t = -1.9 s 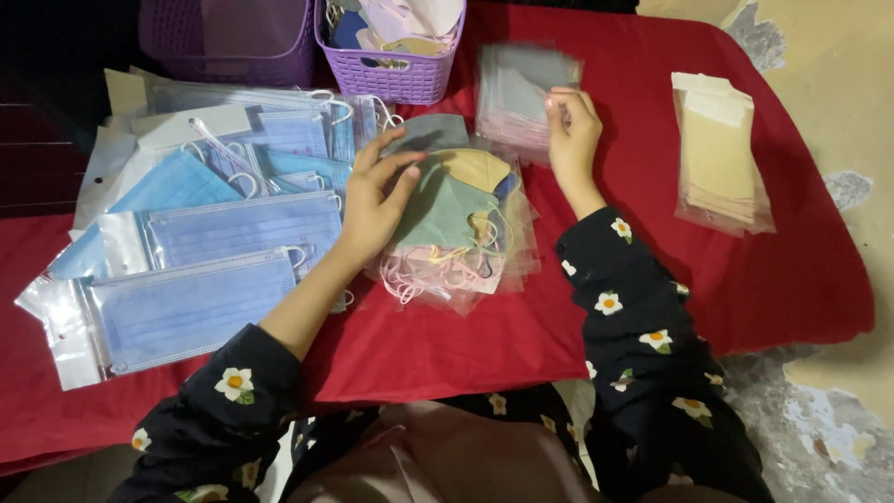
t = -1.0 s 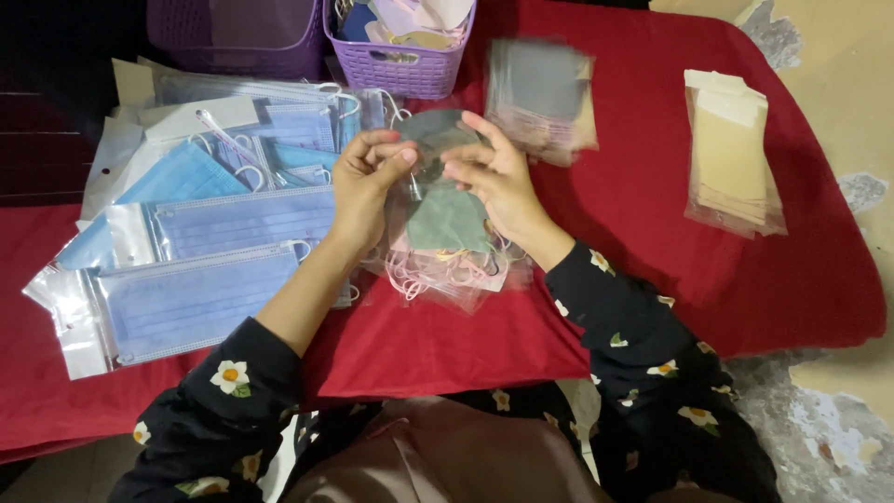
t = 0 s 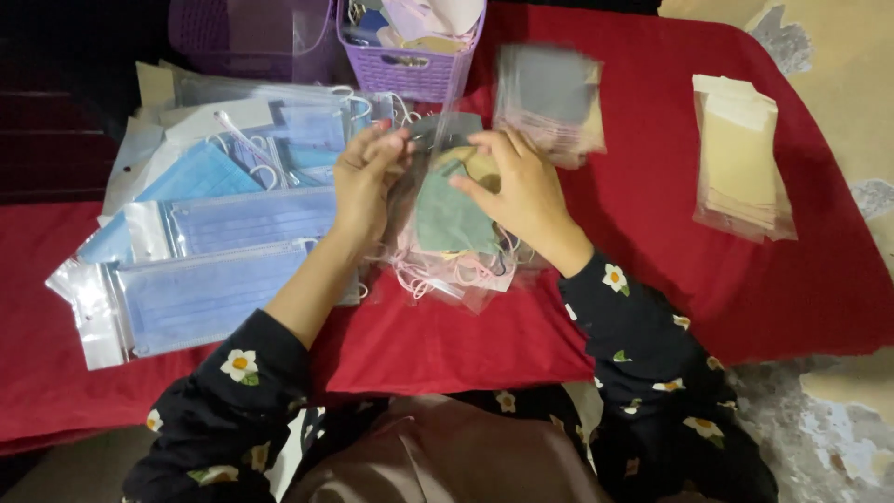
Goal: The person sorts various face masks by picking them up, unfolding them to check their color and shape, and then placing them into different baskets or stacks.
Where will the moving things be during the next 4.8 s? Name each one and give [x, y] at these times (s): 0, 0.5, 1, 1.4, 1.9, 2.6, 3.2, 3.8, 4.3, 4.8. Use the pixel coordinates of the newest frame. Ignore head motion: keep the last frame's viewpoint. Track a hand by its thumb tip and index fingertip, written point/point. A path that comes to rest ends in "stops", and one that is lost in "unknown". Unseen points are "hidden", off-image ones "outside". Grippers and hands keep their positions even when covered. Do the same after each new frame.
green folded face mask: [451, 214] [454, 208] [507, 120] [491, 127] [458, 155] [485, 132] [451, 160] [444, 167] [446, 168] [438, 168]
clear plastic sleeve: [426, 147] [393, 131] [397, 121] [389, 115] [334, 75] [374, 105] [423, 115] [438, 134] stops
left hand: [398, 142]/[389, 123] [389, 131]/[374, 113] [408, 139]/[394, 120] [411, 142]/[397, 114] [388, 134]/[380, 100] [386, 129]/[378, 102] [396, 132]/[391, 110] [421, 147]/[402, 102] [437, 165]/[404, 97] [423, 152]/[387, 86]
right hand: [452, 184]/[473, 142] [454, 209]/[486, 203] [513, 129]/[525, 125] [499, 138]/[503, 143] [464, 157]/[462, 162] [506, 141]/[499, 146] [478, 168]/[473, 175] [471, 165]/[464, 181] [471, 160]/[462, 169] [456, 182]/[453, 163]

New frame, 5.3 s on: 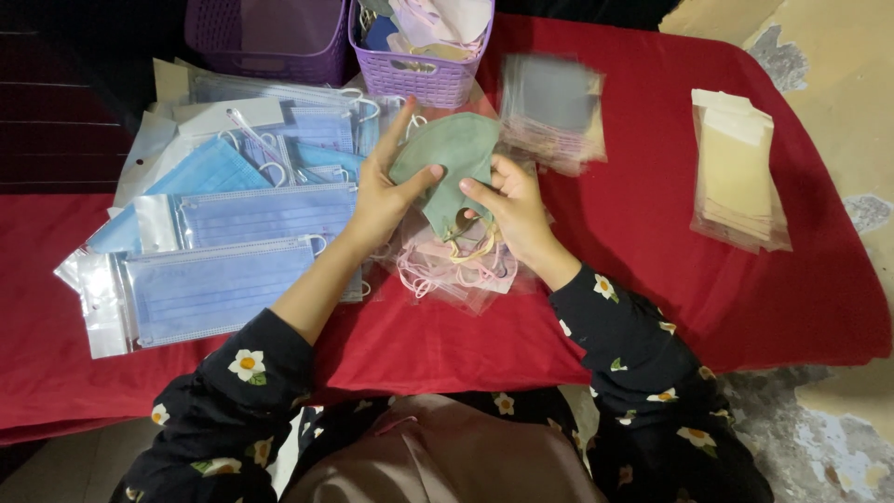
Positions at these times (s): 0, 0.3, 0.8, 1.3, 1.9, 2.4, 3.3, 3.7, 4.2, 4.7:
green folded face mask: [447, 162] [449, 163] [437, 142] [448, 154] [441, 148] [446, 141] [461, 143] [452, 146] [464, 141] [430, 131]
left hand: [440, 167]/[405, 92] [445, 174]/[414, 99] [427, 155]/[370, 83] [452, 173]/[412, 106] [466, 188]/[444, 148] [465, 199]/[461, 173] [474, 218]/[468, 233] [468, 176]/[465, 165] [469, 203]/[466, 218] [422, 139]/[430, 167]
right hand: [459, 181]/[465, 161] [460, 180]/[465, 162] [453, 175]/[453, 157] [460, 169]/[464, 156] [464, 173]/[468, 157] [475, 164]/[473, 159] [475, 157]/[484, 163] [472, 170]/[483, 170] [485, 163]/[497, 147] [532, 133]/[533, 121]

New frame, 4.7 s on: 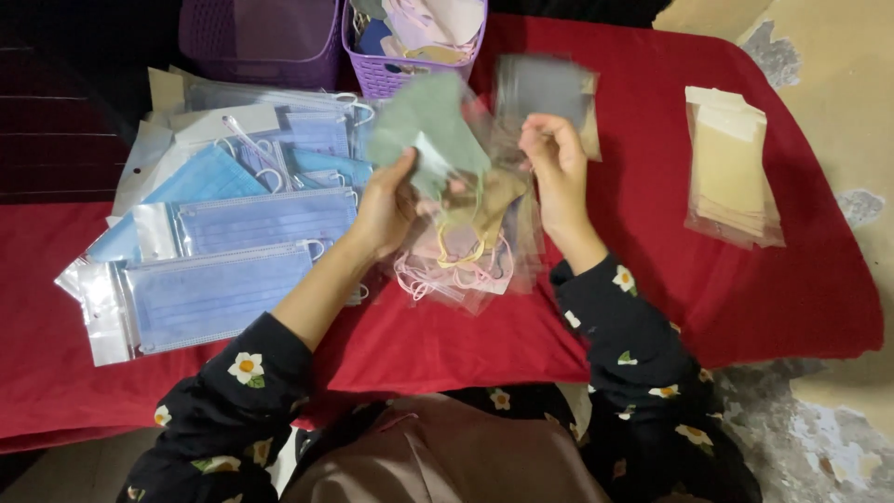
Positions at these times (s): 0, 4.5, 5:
green folded face mask: [426, 131] [469, 187] [469, 187]
clear plastic sleeve: [426, 131] [465, 188] [465, 188]
right hand: [529, 132]/[530, 119] [457, 192]/[459, 163] [518, 149]/[524, 130]

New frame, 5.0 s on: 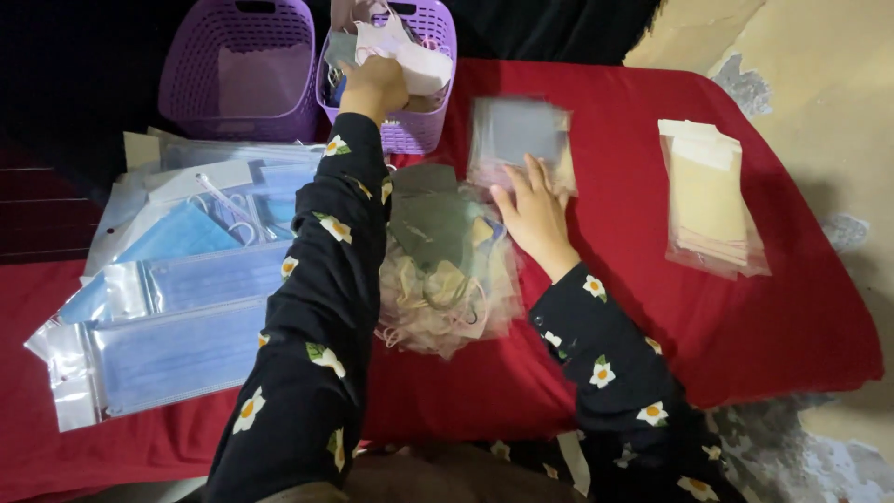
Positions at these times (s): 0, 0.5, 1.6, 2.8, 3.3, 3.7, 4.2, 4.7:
pale pink folded face mask: [411, 59] [426, 38] [415, 246] [415, 246] [415, 246] [415, 246] [429, 240] [437, 237]
clear plastic sleeve: [520, 140] [516, 143] [428, 193] [416, 199] [371, 180] [376, 190] [363, 196] [358, 194]
left hand: [394, 86]/[393, 77] [398, 63]/[408, 54] [403, 221]/[407, 186] [372, 224]/[399, 187] [406, 217]/[369, 170] [393, 214]/[357, 159] [371, 201]/[332, 161] [364, 195]/[325, 157]
right hand: [496, 187]/[502, 168] [501, 183]/[517, 165] [432, 235]/[433, 179] [445, 220]/[437, 178] [447, 218]/[425, 187] [435, 232]/[412, 196] [450, 230]/[467, 205] [458, 233]/[473, 228]

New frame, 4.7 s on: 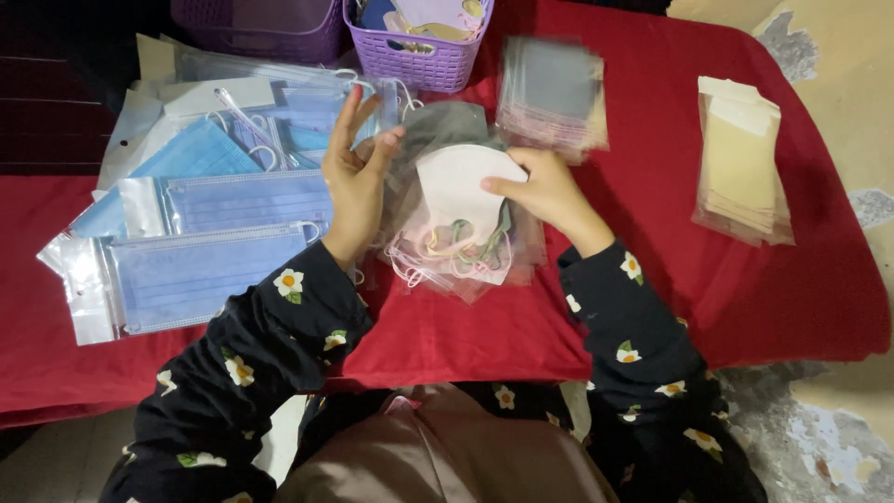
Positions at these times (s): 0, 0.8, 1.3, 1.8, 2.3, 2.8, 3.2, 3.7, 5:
pale pink folded face mask: [465, 184] [470, 146] [447, 163] [440, 174] [437, 176] [435, 164] [441, 159] [440, 147] [455, 144]
clear plastic sleeve: [386, 131] [381, 124] [391, 128] [427, 145] [431, 146] [433, 141] [436, 141] [437, 135] [452, 132]
left hand: [392, 134]/[352, 89] [384, 130]/[343, 84] [400, 138]/[367, 90] [416, 151]/[395, 101] [419, 156]/[398, 101] [416, 151]/[370, 85] [426, 162]/[389, 96] [427, 160]/[377, 91] [447, 179]/[399, 109]
right hand: [482, 185]/[498, 181] [500, 148]/[496, 133] [480, 161]/[474, 151] [472, 165]/[462, 162] [469, 163]/[458, 168] [469, 171]/[456, 173] [480, 160]/[469, 164] [465, 174]/[458, 162] [469, 163]/[468, 159]

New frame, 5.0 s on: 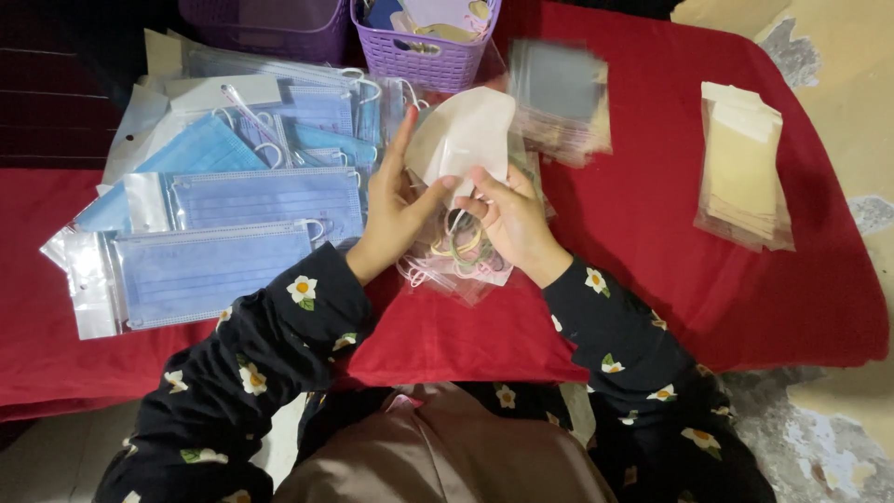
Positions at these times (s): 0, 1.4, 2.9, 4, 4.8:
pale pink folded face mask: [462, 142] [440, 120] [447, 125] [462, 128] [455, 120]
clear plastic sleeve: [458, 131] [440, 115] [447, 120] [462, 123] [455, 117]
left hand: [452, 178]/[406, 108] [430, 154]/[393, 96] [450, 173]/[402, 104] [459, 199]/[425, 131] [467, 198]/[446, 124]
right hand: [475, 162]/[473, 158] [480, 170]/[473, 153] [466, 171]/[464, 162] [475, 170]/[476, 173] [494, 156]/[482, 158]

